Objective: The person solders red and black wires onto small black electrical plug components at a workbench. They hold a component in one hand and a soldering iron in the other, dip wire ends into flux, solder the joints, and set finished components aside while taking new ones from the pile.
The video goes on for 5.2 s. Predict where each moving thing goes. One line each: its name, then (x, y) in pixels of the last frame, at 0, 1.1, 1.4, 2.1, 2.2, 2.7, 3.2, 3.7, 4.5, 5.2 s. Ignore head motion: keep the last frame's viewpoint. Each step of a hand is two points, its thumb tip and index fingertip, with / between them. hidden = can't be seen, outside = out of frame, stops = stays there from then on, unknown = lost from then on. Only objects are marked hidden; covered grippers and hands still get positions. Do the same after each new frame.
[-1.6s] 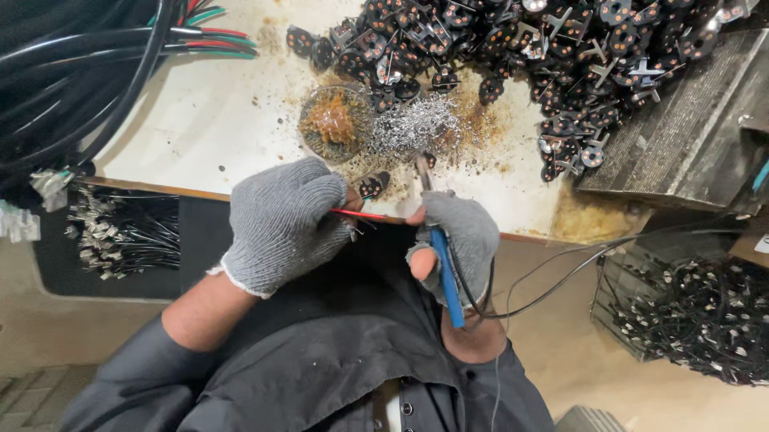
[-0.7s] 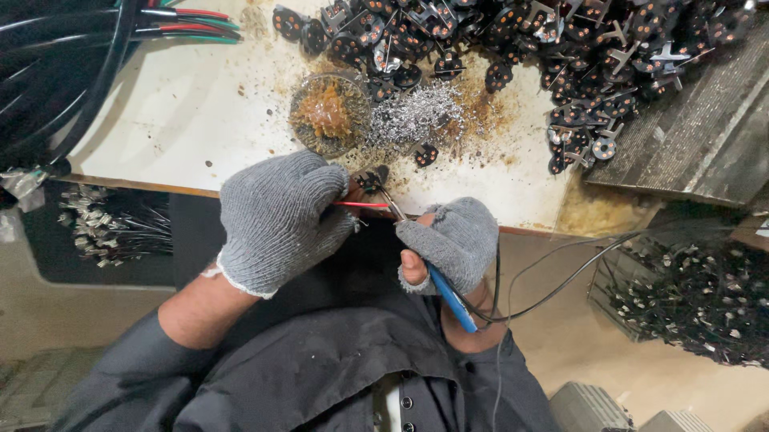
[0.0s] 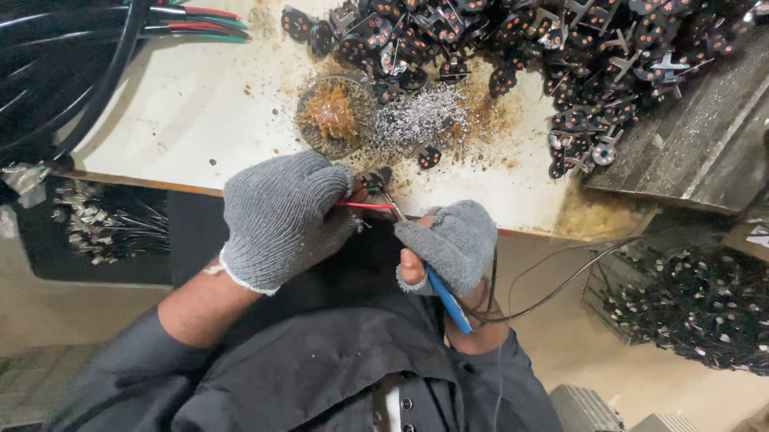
blue-handled soldering iron: (425, 259) (416, 254) (406, 261) (453, 273) (457, 267) (420, 210) (466, 281) (474, 262) (472, 284) (475, 319)
black cable with red and green wires: (346, 204) (344, 195) (336, 199) (358, 227) (358, 233) (329, 202) (319, 257) (377, 246) (363, 279) (378, 321)
small round black plug component: (374, 182) (371, 171) (362, 176) (381, 207) (382, 212) (350, 177) (351, 216) (383, 201) (381, 218) (377, 261)
left hand: (353, 212)/(343, 198) (349, 201)/(338, 188) (340, 207)/(331, 192) (361, 234)/(355, 220) (362, 240)/(356, 226) (331, 215)/(318, 194) (315, 277)/(333, 244) (373, 259)/(369, 248) (369, 296)/(367, 280) (383, 325)/(362, 326)
right hand: (393, 249)/(398, 229) (382, 248)/(388, 230) (374, 253)/(377, 233) (425, 263)/(436, 240) (426, 273)/(445, 235) (370, 199)/(406, 178) (395, 284)/(443, 253) (398, 250)/(428, 240) (404, 289)/(475, 254) (406, 305)/(444, 308)

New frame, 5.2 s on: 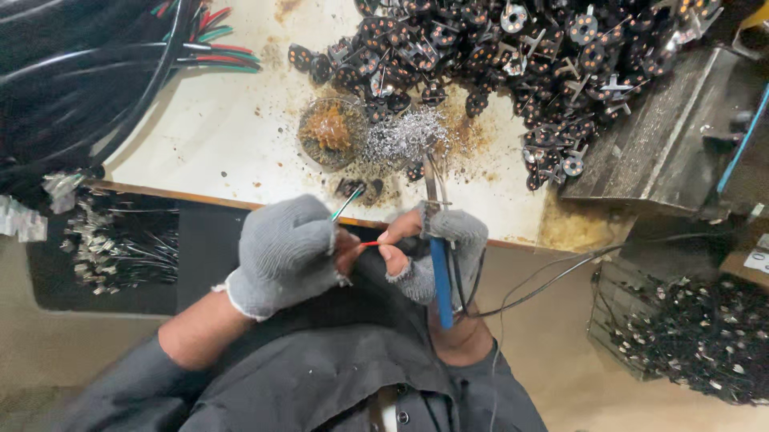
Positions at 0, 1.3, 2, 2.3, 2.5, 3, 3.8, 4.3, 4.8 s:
blue-handled soldering iron: (437, 245) (424, 228) (389, 266) (396, 220) (394, 202) (394, 191) (389, 187) (390, 213) (374, 213)
black cable with red and green wires: (356, 245) (267, 203) (332, 256) (324, 197) (325, 175) (329, 163) (328, 162) (322, 146) (310, 144)
small round black plug component: (352, 188) (293, 137) (345, 259) (343, 195) (341, 177) (345, 164) (342, 163) (333, 146) (320, 144)
left hand: (359, 245)/(341, 241) (296, 204)/(273, 201) (332, 299)/(311, 286) (325, 213)/(308, 210) (327, 189)/(311, 186) (332, 182)/(324, 174) (333, 181)/(325, 168) (325, 161)/(313, 150) (316, 157)/(296, 155)
right hand: (381, 243)/(409, 230) (387, 221)/(397, 216) (352, 255)/(361, 255) (344, 206)/(359, 192) (343, 197)/(361, 182) (345, 184)/(364, 170) (342, 188)/(361, 168) (362, 200)/(367, 190) (344, 207)/(347, 188)

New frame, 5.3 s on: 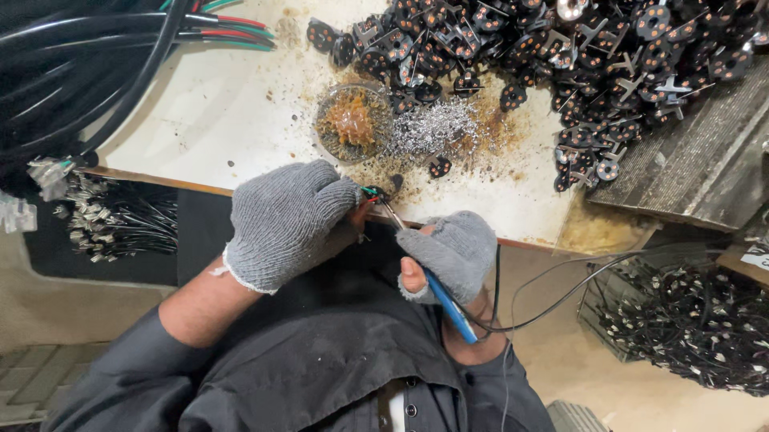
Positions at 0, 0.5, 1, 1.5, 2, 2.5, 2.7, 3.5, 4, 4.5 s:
blue-handled soldering iron: (429, 272) (432, 275) (432, 283) (432, 300) (461, 296) (454, 277) (432, 262) (414, 286) (414, 290) (409, 277)
black cable with red and green wires: (362, 196) (361, 197) (365, 202) (363, 216) (371, 236) (373, 233) (354, 222) (333, 240) (337, 241) (329, 227)
small round black plug component: (374, 194) (372, 197) (376, 202) (376, 215) (384, 235) (384, 232) (363, 221) (350, 252) (353, 251) (348, 240)
left hand: (369, 209)/(344, 207) (363, 214)/(344, 208) (363, 220)/(347, 215) (366, 232)/(342, 231) (375, 250)/(351, 248) (375, 245)/(356, 242) (353, 234)/(336, 229) (334, 278)/(333, 263) (338, 270)/(330, 263) (325, 261)/(339, 233)
right hand: (401, 256)/(403, 238) (401, 262)/(403, 242) (400, 269)/(403, 253) (401, 285)/(408, 262) (424, 290)/(430, 264) (413, 272)/(415, 256) (387, 253)/(407, 228) (362, 260)/(381, 252) (363, 262)/(378, 255) (359, 250)/(377, 244)

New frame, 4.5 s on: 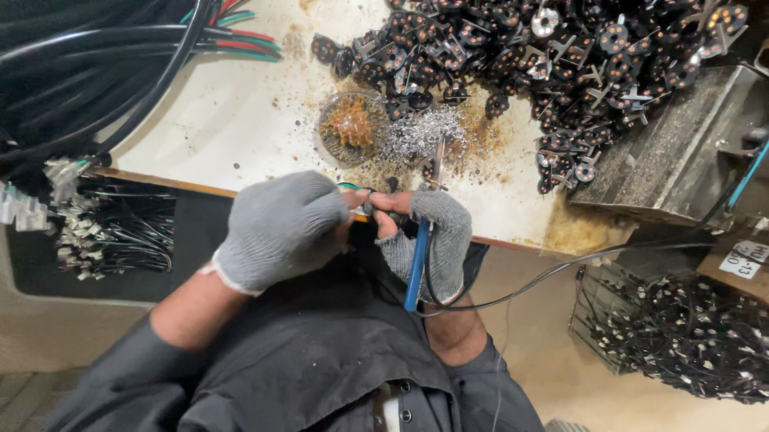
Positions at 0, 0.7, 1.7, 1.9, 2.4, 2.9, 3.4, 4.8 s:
blue-handled soldering iron: (423, 232) (539, 319) (521, 312) (499, 311) (511, 298) (581, 361) (535, 337) (536, 346)
black cable with red and green wires: (173, 70) (173, 70) (173, 70) (173, 70) (198, 127) (382, 301) (418, 298) (400, 315)
small round black plug component: (430, 170) (430, 170) (435, 229) (420, 239) (439, 246) (477, 301) stops
left hand: (343, 225)/(357, 195) (518, 265)/(524, 224) (398, 341)/(398, 326) (398, 340)/(398, 320) (209, 203)/(198, 185) (362, 348)/(361, 335) (449, 339)/(437, 320) (458, 375)/(454, 326)
right hand: (375, 210)/(393, 201) (486, 282)/(552, 280) (465, 279)/(487, 263) (447, 275)/(475, 275) (450, 276)/(485, 270) (503, 335)/(516, 324) (460, 322)/(472, 308) (475, 345)/(483, 325)

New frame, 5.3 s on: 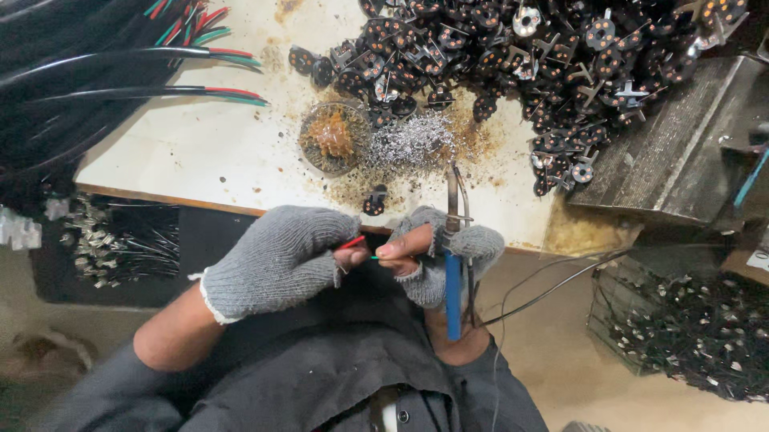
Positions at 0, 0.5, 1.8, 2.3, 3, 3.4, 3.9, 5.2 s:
blue-handled soldering iron: (453, 256) (470, 249) (443, 251) (435, 215) (413, 237) (430, 271) (434, 277) (409, 270)
black cable with red and green wires: (354, 247) (337, 234) (342, 241) (265, 134) (283, 208) (346, 231) (350, 226) (345, 213)
small round black plug component: (374, 205) (374, 205) (374, 205) (372, 186) (365, 206) (370, 215) (371, 210) (366, 196)
left hand: (361, 258)/(357, 253) (350, 248)/(342, 238) (359, 251)/(346, 240) (299, 144)/(280, 142) (318, 200)/(303, 197) (350, 243)/(347, 227) (351, 243)/(347, 221) (349, 231)/(336, 205)
right hand: (386, 254)/(391, 252) (390, 244)/(425, 223) (381, 247)/(436, 223) (378, 198)/(405, 190) (358, 228)/(382, 207) (398, 285)/(413, 233) (404, 273)/(409, 247) (392, 261)/(384, 246)

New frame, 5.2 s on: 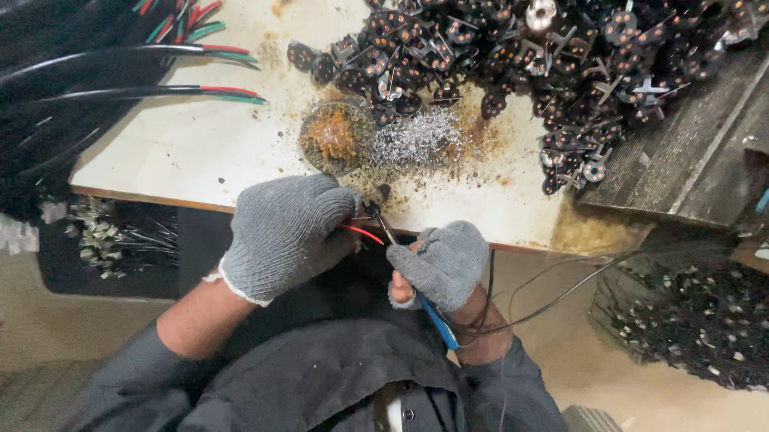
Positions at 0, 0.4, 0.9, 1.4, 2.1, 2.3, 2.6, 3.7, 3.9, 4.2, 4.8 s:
blue-handled soldering iron: (413, 280) (430, 290) (416, 285) (417, 283) (434, 259) (437, 252) (429, 253) (436, 246) (435, 246) (439, 261) (450, 233)
black cable with red and green wires: (350, 226) (353, 231) (351, 227) (351, 225) (350, 239) (348, 236) (346, 237) (358, 231) (351, 238) (350, 248) (269, 139)
small round black plug component: (370, 209) (371, 214) (371, 209) (371, 206) (368, 223) (365, 219) (361, 220) (365, 202) (363, 199) (362, 209) (275, 69)
left hand: (353, 243)/(340, 217) (356, 245)/(342, 224) (354, 240)/(340, 218) (354, 237)/(344, 213) (350, 250)/(341, 234) (350, 246)/(336, 229) (347, 247)/(338, 227) (348, 245)/(335, 236) (345, 254)/(340, 234) (347, 262)/(339, 248) (295, 149)/(274, 141)
right hand: (396, 270)/(388, 255) (406, 277)/(404, 260) (388, 278)/(389, 259) (392, 272)/(393, 256) (414, 252)/(412, 226) (390, 232)/(399, 221) (367, 235)/(390, 225) (369, 242)/(406, 225) (373, 238)/(404, 231) (376, 250)/(390, 247) (393, 209)/(435, 201)

